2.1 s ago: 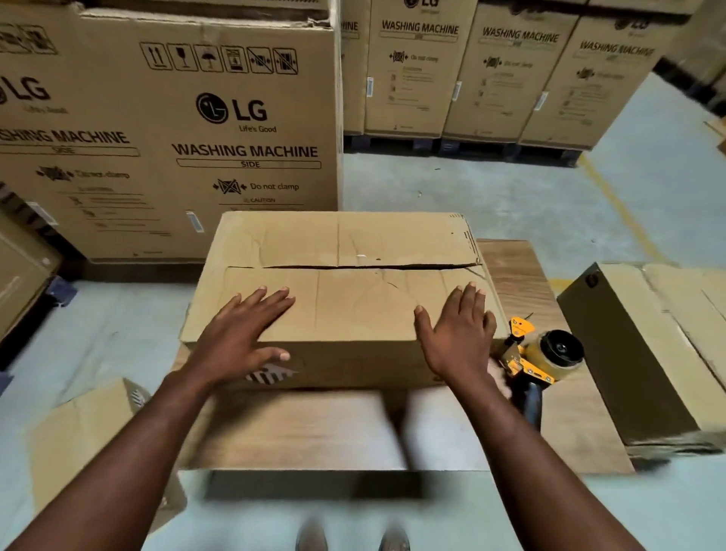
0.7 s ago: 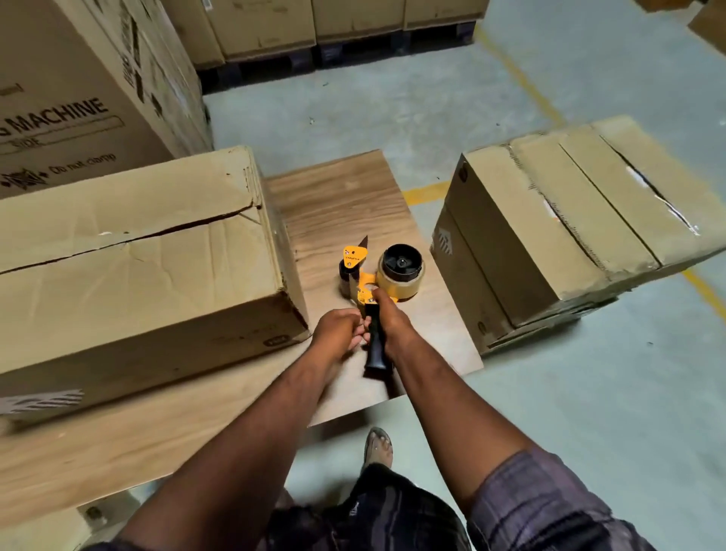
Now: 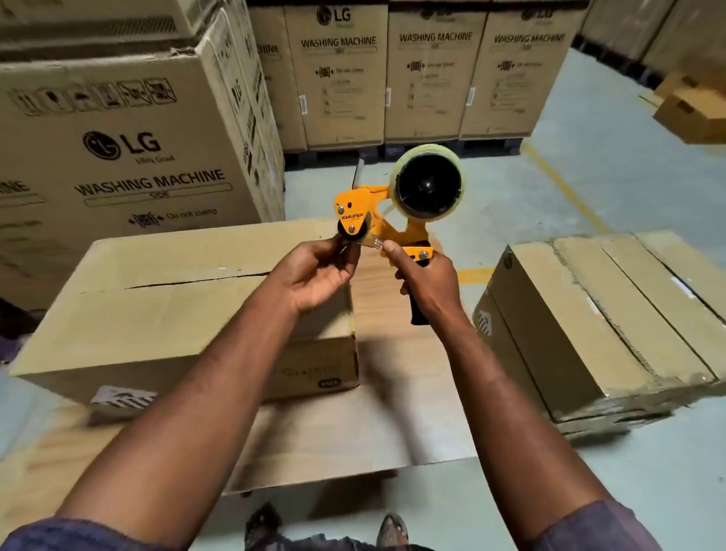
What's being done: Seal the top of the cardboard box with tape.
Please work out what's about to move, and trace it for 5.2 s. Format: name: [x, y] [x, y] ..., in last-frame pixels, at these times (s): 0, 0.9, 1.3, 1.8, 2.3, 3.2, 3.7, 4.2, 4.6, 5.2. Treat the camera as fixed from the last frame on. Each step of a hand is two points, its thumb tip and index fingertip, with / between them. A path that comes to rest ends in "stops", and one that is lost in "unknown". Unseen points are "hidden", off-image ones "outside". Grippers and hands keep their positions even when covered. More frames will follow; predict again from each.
orange and black tape dispenser: [403, 222] [79, 254] [71, 250] [99, 261] [96, 261] [157, 262] [242, 252] [297, 250] [333, 246] [385, 244]
left hand: [342, 243]/[352, 234] [48, 293]/[52, 300] [31, 282]/[40, 288] [80, 302]/[91, 312] [61, 283]/[66, 283] [125, 300]/[145, 295] [202, 294]/[202, 279] [230, 296]/[224, 272] [314, 288]/[305, 295] [311, 286]/[292, 262]
right hand: [389, 241]/[393, 266] [103, 275]/[141, 256] [97, 269]/[138, 252] [121, 282]/[151, 264] [125, 287]/[148, 270] [181, 282]/[212, 268] [264, 272]/[285, 257] [320, 270]/[335, 257] [346, 276]/[351, 259] [391, 275]/[398, 262]

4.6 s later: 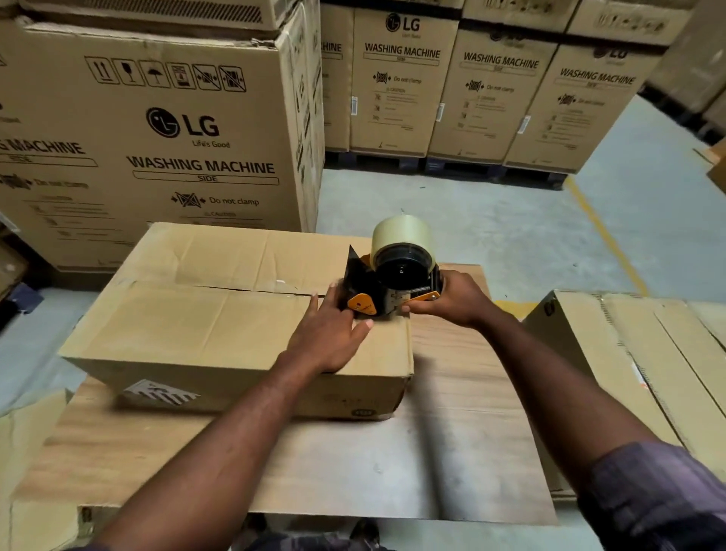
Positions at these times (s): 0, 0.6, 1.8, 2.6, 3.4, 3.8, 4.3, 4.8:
orange and black tape dispenser: [396, 276] [450, 284] [444, 299] [469, 344] [459, 353] stops
left hand: [370, 318]/[354, 319] [366, 314]/[347, 283] [415, 328]/[397, 281] [414, 329]/[396, 284] [394, 308]/[394, 282] [387, 311]/[393, 281] [338, 316]/[342, 287] [272, 307]/[281, 277]
right hand: [405, 310]/[412, 292] [452, 317]/[461, 304] [457, 331]/[458, 311] [456, 343]/[458, 371] [404, 290]/[390, 299] [391, 308]/[384, 322] [350, 295]/[376, 275] [296, 298]/[319, 279]

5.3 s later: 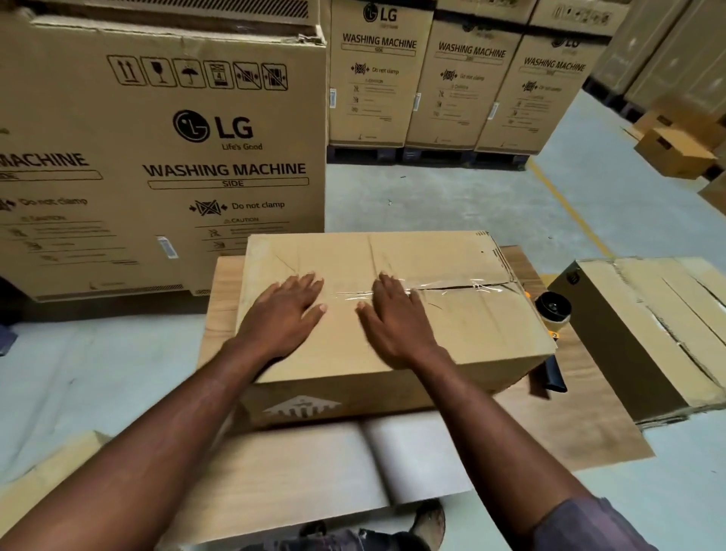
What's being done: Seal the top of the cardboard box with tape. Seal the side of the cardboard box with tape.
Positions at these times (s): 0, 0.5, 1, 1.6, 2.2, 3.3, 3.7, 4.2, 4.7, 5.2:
brown cardboard box: [383, 318] [383, 318] [383, 318] [376, 312] [356, 287] [437, 296] stops
orange and black tape dispenser: [548, 326] [548, 326] [548, 326] [548, 326] [548, 326] [548, 326] [548, 326] [548, 326] [559, 351] [577, 347]
left hand: [321, 303]/[319, 273] [275, 308]/[262, 268] [252, 300]/[270, 302] [248, 284]/[259, 261] [298, 341]/[281, 313] [466, 402]/[452, 363] [476, 407]/[471, 369] [566, 384]/[557, 361] [554, 387]/[550, 381] [539, 334]/[537, 345]
right hand: [362, 302]/[380, 277] [325, 303]/[345, 275] [228, 328]/[254, 283] [216, 358]/[256, 297] [345, 382]/[323, 329] [482, 395]/[480, 359] [544, 380]/[558, 356] [567, 364]/[566, 356] [571, 360]/[575, 381] [569, 352]/[568, 372]

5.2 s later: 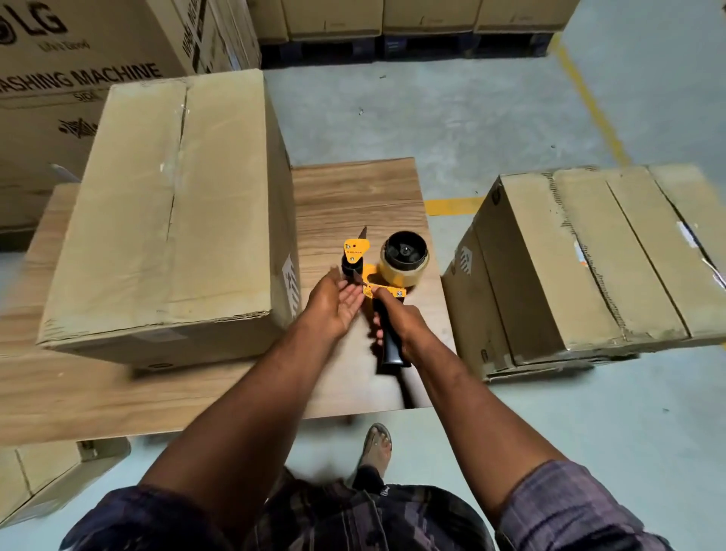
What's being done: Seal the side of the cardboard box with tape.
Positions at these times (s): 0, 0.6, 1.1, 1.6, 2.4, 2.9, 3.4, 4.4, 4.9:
orange and black tape dispenser: [385, 284] [303, 186] [57, 259] [52, 296] [39, 312] [27, 317] [37, 315] [207, 306] [275, 305]
left hand: [340, 269]/[354, 280] [199, 227]/[232, 225] [46, 309]/[35, 311] [8, 346]/[20, 340] [56, 330]/[58, 338] [68, 323]/[77, 341] [69, 329]/[54, 314] [152, 361]/[114, 303] [236, 354]/[216, 298]
right hand: [371, 290]/[371, 312] [292, 243]/[300, 236] [92, 323]/[126, 300] [102, 338]/[125, 315] [82, 345]/[128, 312] [91, 346]/[106, 316] [113, 345]/[129, 327] [259, 337]/[267, 320] [297, 348]/[309, 333]

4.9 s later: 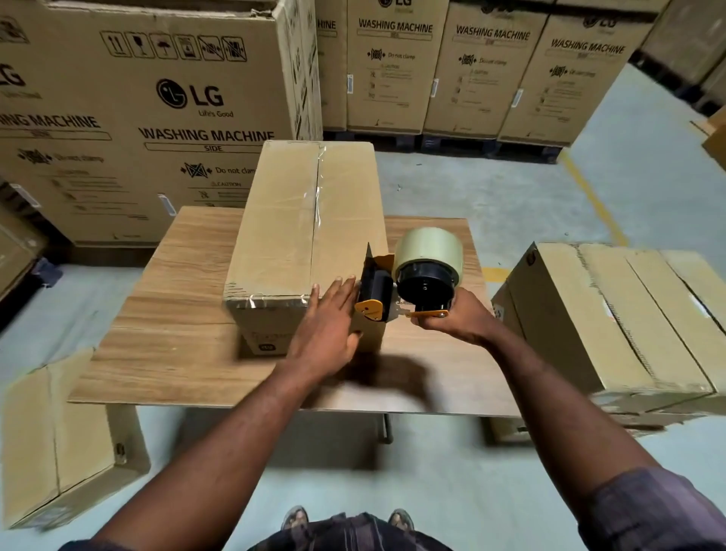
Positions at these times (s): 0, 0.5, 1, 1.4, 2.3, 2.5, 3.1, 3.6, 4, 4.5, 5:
orange and black tape dispenser: [414, 282] [443, 292] [444, 293] [428, 292] [455, 325] [454, 313] stops
left hand: [359, 327]/[352, 282] [362, 326]/[355, 277] [383, 324]/[389, 278] [387, 321]/[387, 280] [383, 328]/[388, 279] [383, 327]/[389, 277] [376, 309]/[391, 283] [382, 294]/[389, 288] [374, 308]/[385, 287] [367, 297]/[367, 285] [355, 302]/[351, 286]
right hand: [414, 323]/[420, 316] [451, 327]/[458, 317] [452, 331]/[459, 325] [444, 325]/[451, 321] [439, 323]/[436, 345] [450, 309]/[453, 335] [389, 289]/[384, 288] [380, 324]/[386, 290] [382, 297]/[381, 273] [380, 300]/[378, 275] [363, 299]/[361, 280]

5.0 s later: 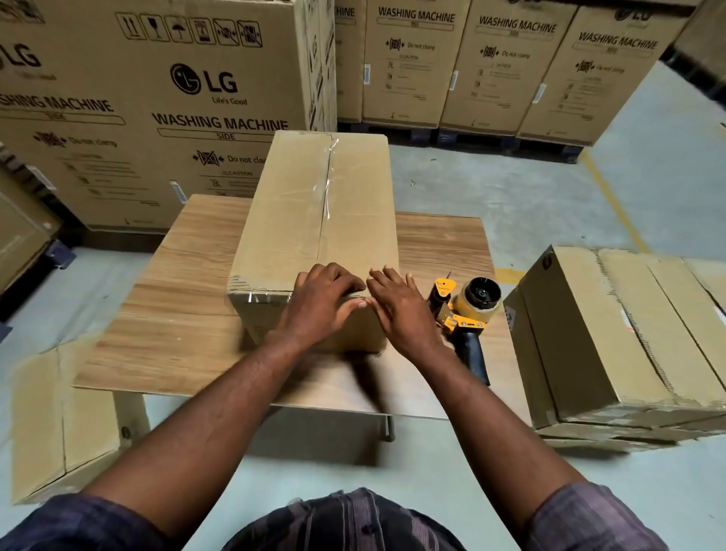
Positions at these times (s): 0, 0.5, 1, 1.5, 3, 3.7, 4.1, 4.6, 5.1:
brown cardboard box: [321, 231] [321, 231] [321, 231] [321, 231] [321, 231] [321, 231] [315, 236] [239, 251] [271, 253]
left hand: [363, 302]/[360, 285] [334, 306]/[338, 284] [318, 315]/[324, 284] [292, 299]/[289, 284] [237, 314]/[223, 297] [214, 311]/[225, 285] [216, 276]/[245, 249] [247, 337]/[266, 302] [266, 303]/[260, 262]
right hand: [372, 299]/[371, 279] [374, 309]/[368, 282] [355, 311]/[342, 285] [312, 297]/[315, 277] [223, 295]/[238, 282] [238, 300]/[245, 277] [222, 295]/[258, 257] [294, 341]/[288, 292] [336, 321]/[362, 274]

